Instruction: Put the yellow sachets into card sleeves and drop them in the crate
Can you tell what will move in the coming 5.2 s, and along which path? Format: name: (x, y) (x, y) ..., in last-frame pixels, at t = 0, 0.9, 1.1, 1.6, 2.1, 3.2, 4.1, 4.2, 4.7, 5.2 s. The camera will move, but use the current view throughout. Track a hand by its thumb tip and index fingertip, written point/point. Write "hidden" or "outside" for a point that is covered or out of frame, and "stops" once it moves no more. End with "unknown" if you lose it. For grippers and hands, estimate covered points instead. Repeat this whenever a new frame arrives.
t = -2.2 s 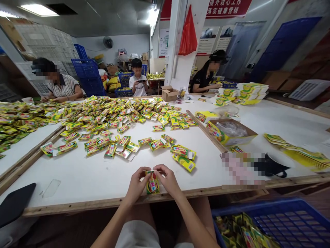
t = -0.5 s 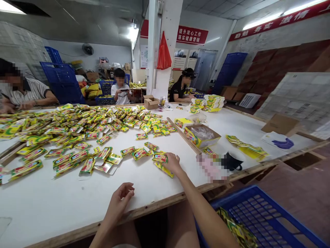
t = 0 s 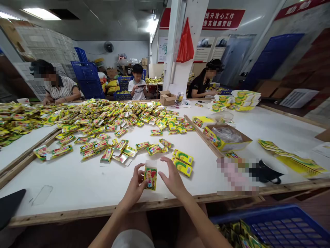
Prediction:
yellow sachet in card sleeve: (151, 177) (148, 189) (147, 187) (186, 189) hidden hidden hidden hidden hidden hidden
yellow sachet in card sleeve: (183, 167) (183, 167) (183, 167) (183, 167) (178, 164) (157, 187) (163, 186) (193, 195) hidden hidden
yellow sachet in card sleeve: (153, 149) (153, 149) (153, 149) (153, 149) (153, 149) (153, 149) (153, 149) (153, 149) (153, 149) (163, 156)
yellow sachet in card sleeve: (121, 147) (121, 147) (121, 147) (121, 147) (121, 147) (121, 147) (121, 147) (121, 147) (130, 146) (150, 160)
yellow sachet in card sleeve: (130, 152) (130, 152) (130, 152) (130, 152) (130, 152) (130, 152) (130, 152) (130, 152) (139, 153) (159, 172)
yellow sachet in card sleeve: (122, 158) (122, 158) (122, 158) (122, 158) (122, 158) (122, 158) (122, 158) (122, 158) (132, 163) (152, 182)
yellow sachet in card sleeve: hidden hidden hidden hidden hidden hidden hidden hidden (115, 151) (132, 165)
yellow sachet in card sleeve: (107, 155) (107, 155) (107, 155) (107, 155) (107, 155) (107, 155) (107, 155) (107, 155) (118, 162) (135, 180)
yellow sachet in card sleeve: hidden hidden hidden hidden hidden hidden hidden hidden (99, 148) (117, 156)
yellow sachet in card sleeve: hidden hidden hidden hidden hidden hidden hidden hidden (98, 155) (112, 167)
left hand: (150, 179)/(146, 165) (147, 176)/(147, 175) (147, 173)/(147, 174) (142, 179)/(142, 172) (142, 182)/(144, 179) (154, 176)/(154, 170) (150, 178)/(152, 169) (136, 165)/(136, 155) (116, 147)/(115, 143) (132, 161)/(132, 153)
right hand: (160, 174)/(157, 163) (150, 175)/(149, 176) (150, 172)/(150, 174) (185, 181)/(182, 181) (179, 172)/(179, 162) (160, 175)/(157, 171) (169, 177)/(167, 178) (183, 180)/(181, 179) (188, 160)/(189, 156) (168, 157)/(161, 149)

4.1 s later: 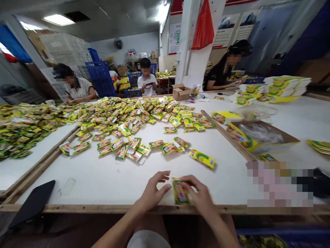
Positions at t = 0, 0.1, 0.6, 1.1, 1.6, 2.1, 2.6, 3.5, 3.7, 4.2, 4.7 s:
yellow sachet in card sleeve: (181, 192) (219, 206) hidden hidden hidden hidden hidden hidden hidden hidden hidden
yellow sachet in card sleeve: (168, 148) (168, 148) (168, 148) (179, 156) (187, 166) (204, 192) (203, 191) (202, 193) (203, 196) stops
yellow sachet in card sleeve: (134, 145) (134, 145) (143, 146) (164, 161) (167, 162) stops
yellow sachet in card sleeve: (143, 150) (143, 150) (152, 152) (177, 175) (197, 186) stops
yellow sachet in card sleeve: (135, 156) (135, 156) (146, 163) (168, 186) (189, 203) stops
yellow sachet in card sleeve: hidden hidden (129, 149) (146, 165) stops
yellow sachet in card sleeve: (122, 152) (122, 152) (131, 160) (150, 180) (153, 183) stops
yellow sachet in card sleeve: hidden hidden (113, 146) (130, 155) (135, 158) stops
yellow sachet in card sleeve: hidden hidden (113, 153) (126, 166) (132, 168) stops
left hand: (167, 182)/(168, 172) (151, 166)/(151, 156) (129, 146)/(128, 142) (146, 161)/(145, 152) (173, 175)/(171, 162) (203, 188)/(201, 183) (200, 187)/(197, 183) (195, 186)/(194, 173) (197, 185)/(198, 180) (195, 177)/(195, 177) (198, 186)/(197, 181)
right hand: (189, 183)/(186, 183) (206, 187)/(203, 186) (210, 163)/(210, 158) (185, 158)/(176, 149) (192, 160)/(189, 154) (208, 186)/(206, 182) (207, 185)/(205, 179) (203, 179)/(200, 172) (202, 181)/(198, 178) (199, 176)/(198, 178) (199, 185)/(197, 179)

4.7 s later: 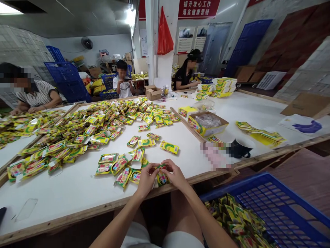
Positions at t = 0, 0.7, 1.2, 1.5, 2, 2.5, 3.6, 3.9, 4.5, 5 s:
yellow sachet in card sleeve: (138, 157) (152, 162) (158, 168) (162, 171) (162, 176) (161, 176) hidden hidden hidden hidden
yellow sachet in card sleeve: (144, 163) (144, 163) (144, 163) (144, 163) (144, 163) (144, 163) (148, 162) (151, 159) (156, 173) (156, 176)
left hand: (161, 170)/(161, 166) (147, 169)/(150, 155) (160, 167)/(158, 163) (164, 168)/(161, 164) (162, 167)/(161, 165) (159, 165)/(159, 165) (147, 169)/(151, 158) (155, 162)/(156, 159) (156, 168)/(156, 164) (154, 165)/(154, 165)
right hand: (162, 169)/(161, 165) (185, 172)/(182, 166) (160, 169)/(160, 168) (164, 170)/(166, 164) (163, 165)/(162, 164) (161, 163)/(160, 164) (178, 172)/(176, 173) (166, 166)/(166, 162) (160, 163)/(159, 163) (157, 163)/(157, 165)

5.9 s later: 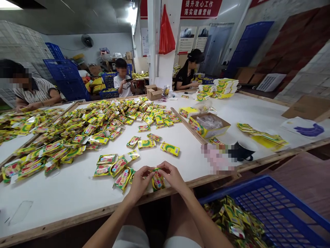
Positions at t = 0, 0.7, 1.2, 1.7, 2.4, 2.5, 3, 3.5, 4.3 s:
yellow sachet in card sleeve: (132, 178) (148, 170) (150, 179) (151, 179) (150, 181) (150, 181) hidden hidden hidden
yellow sachet in card sleeve: (119, 166) (119, 166) (119, 166) (119, 166) (119, 166) (119, 166) (127, 156) (149, 180) (149, 181)
left hand: (155, 171)/(156, 170) (151, 179)/(145, 162) (151, 176)/(150, 169) (148, 171)/(149, 165) (149, 172)/(150, 170) (148, 173)/(150, 170) (132, 162)/(124, 150) (147, 175)/(144, 167) (147, 169)/(147, 169)
right hand: (158, 169)/(157, 168) (168, 176)/(170, 171) (156, 172)/(155, 168) (154, 168)/(153, 165) (151, 169)/(150, 170) (152, 170)/(150, 171) (188, 176)/(187, 174) (154, 173)/(152, 167) (150, 167)/(149, 168)

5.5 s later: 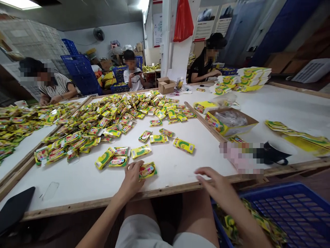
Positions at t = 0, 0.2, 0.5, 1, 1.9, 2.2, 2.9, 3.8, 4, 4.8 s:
yellow sachet in card sleeve: (147, 170) (158, 176) (154, 173) (156, 178) (155, 177) (156, 177) (156, 176) (158, 176) stops
left hand: (142, 178)/(145, 164) (147, 174)/(158, 166) (152, 171)/(148, 162) (153, 169)/(152, 163) (153, 164)/(152, 165) (153, 167)/(152, 165) (153, 168)/(154, 164) (156, 170)/(157, 166) stops
right hand: (198, 175)/(195, 173) (160, 171)/(158, 161) (158, 172)/(161, 162) (157, 164)/(156, 161) (155, 162)/(156, 165) (156, 164)/(156, 164) (156, 163)/(158, 164) (161, 164)/(164, 167) stops

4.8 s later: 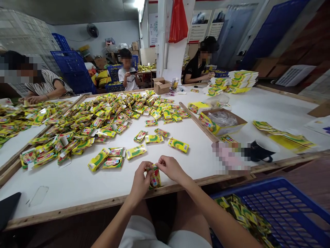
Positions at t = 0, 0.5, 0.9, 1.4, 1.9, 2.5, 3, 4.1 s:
yellow sachet in card sleeve: (155, 176) (154, 178) (221, 206) hidden hidden hidden hidden hidden
yellow sachet in card sleeve: (136, 152) (136, 152) (138, 150) (151, 174) (148, 178) (146, 179) (148, 180) hidden
yellow sachet in card sleeve: (98, 160) (98, 160) (98, 160) (98, 160) (98, 160) (98, 160) (98, 160) (149, 175)
left hand: (152, 170)/(154, 168) (152, 170)/(153, 168) (142, 158)/(140, 147) (150, 169)/(148, 161) (146, 170)/(146, 163) (144, 166)/(145, 166) (145, 170)/(146, 168) (146, 172)/(142, 162)
right hand: (157, 164)/(159, 166) (155, 168)/(153, 168) (204, 184)/(205, 185) (157, 167)/(157, 162) (151, 166)/(149, 163) (148, 164)/(147, 166) (148, 169)/(147, 168) (152, 170)/(151, 163)

